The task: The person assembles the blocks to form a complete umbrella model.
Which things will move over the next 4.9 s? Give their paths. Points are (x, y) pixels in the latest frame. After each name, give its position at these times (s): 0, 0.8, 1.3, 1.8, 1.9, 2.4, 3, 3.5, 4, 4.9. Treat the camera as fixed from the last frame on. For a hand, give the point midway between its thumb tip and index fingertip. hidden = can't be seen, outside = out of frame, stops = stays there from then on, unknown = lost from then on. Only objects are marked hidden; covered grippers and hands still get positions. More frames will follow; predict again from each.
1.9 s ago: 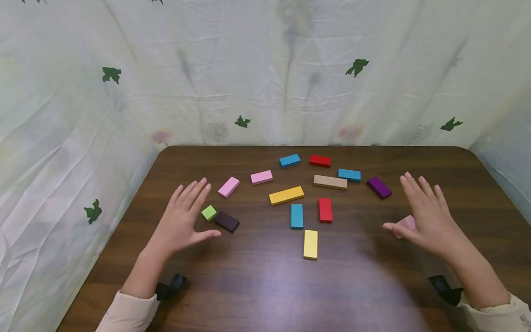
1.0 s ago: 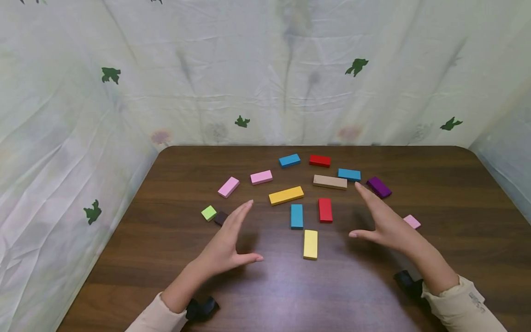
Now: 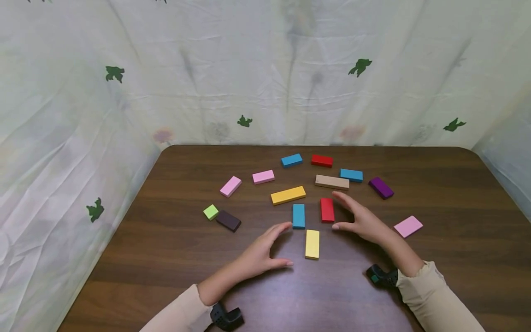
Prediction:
pale yellow block: (312, 244) (312, 244) (313, 248) (315, 253) (315, 253) (315, 253) (315, 252) (315, 252) (315, 254) (316, 259)
red block: (327, 210) (327, 210) (325, 213) (319, 220) (318, 221) (315, 222) (314, 225) (313, 225) (314, 226) (314, 231)
left hand: (285, 243) (301, 241) (302, 245) (305, 250) (305, 250) (304, 250) (304, 250) (304, 249) (305, 251) (305, 256)
right hand: (325, 208) (323, 209) (320, 212) (314, 218) (313, 219) (311, 222) (310, 224) (309, 225) (307, 229) (307, 233)

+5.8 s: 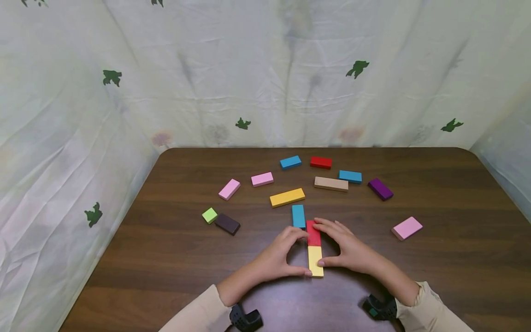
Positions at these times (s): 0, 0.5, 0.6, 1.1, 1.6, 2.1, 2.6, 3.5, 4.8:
blue block: (299, 216) (299, 216) (299, 216) (298, 216) (299, 209) (304, 208) (307, 207) (310, 210) (311, 210)
left hand: (303, 253) (287, 224) (286, 220) (289, 216) (289, 210) (293, 208) (296, 206) (301, 209) (301, 209)

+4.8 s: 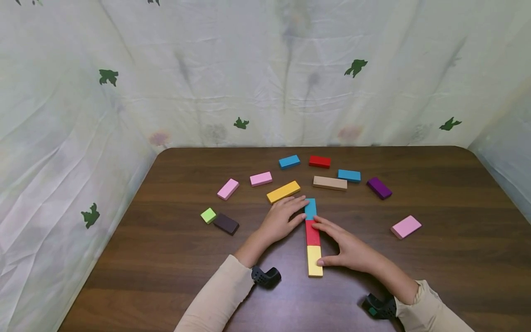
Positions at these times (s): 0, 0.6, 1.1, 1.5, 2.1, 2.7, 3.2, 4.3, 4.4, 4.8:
long orange-yellow block: (283, 192) (283, 192) (283, 192) (283, 192) (284, 192) (285, 191) (290, 190) (292, 194) stops
left hand: (300, 208) (299, 209) (293, 201) (284, 194) (276, 190) (277, 191) (281, 189) (284, 194) stops

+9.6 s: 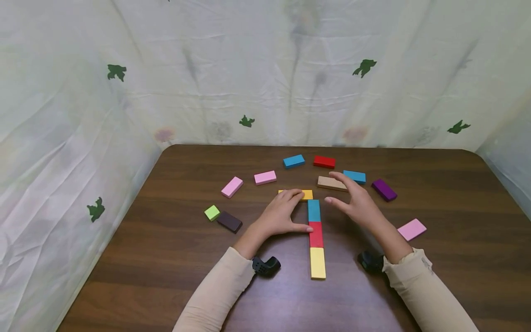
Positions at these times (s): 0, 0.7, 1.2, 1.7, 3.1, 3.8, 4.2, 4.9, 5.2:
long tan block: (334, 184) (334, 184) (335, 183) (334, 184) (331, 187) (329, 192) stops
right hand: (320, 186) (327, 181) (330, 182) (330, 183) (329, 187) (327, 192) stops

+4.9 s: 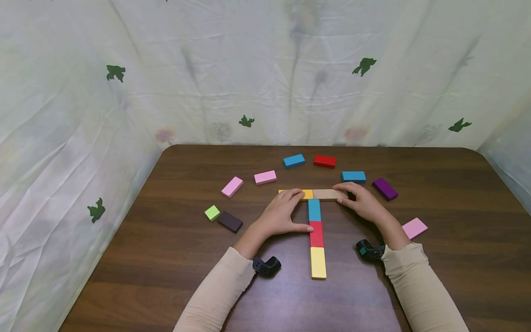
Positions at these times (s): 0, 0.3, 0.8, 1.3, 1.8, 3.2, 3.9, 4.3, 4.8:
right hand: (327, 194) (327, 194) (327, 194) (327, 194) (327, 194) (330, 189) (362, 176) (374, 178) (375, 181)

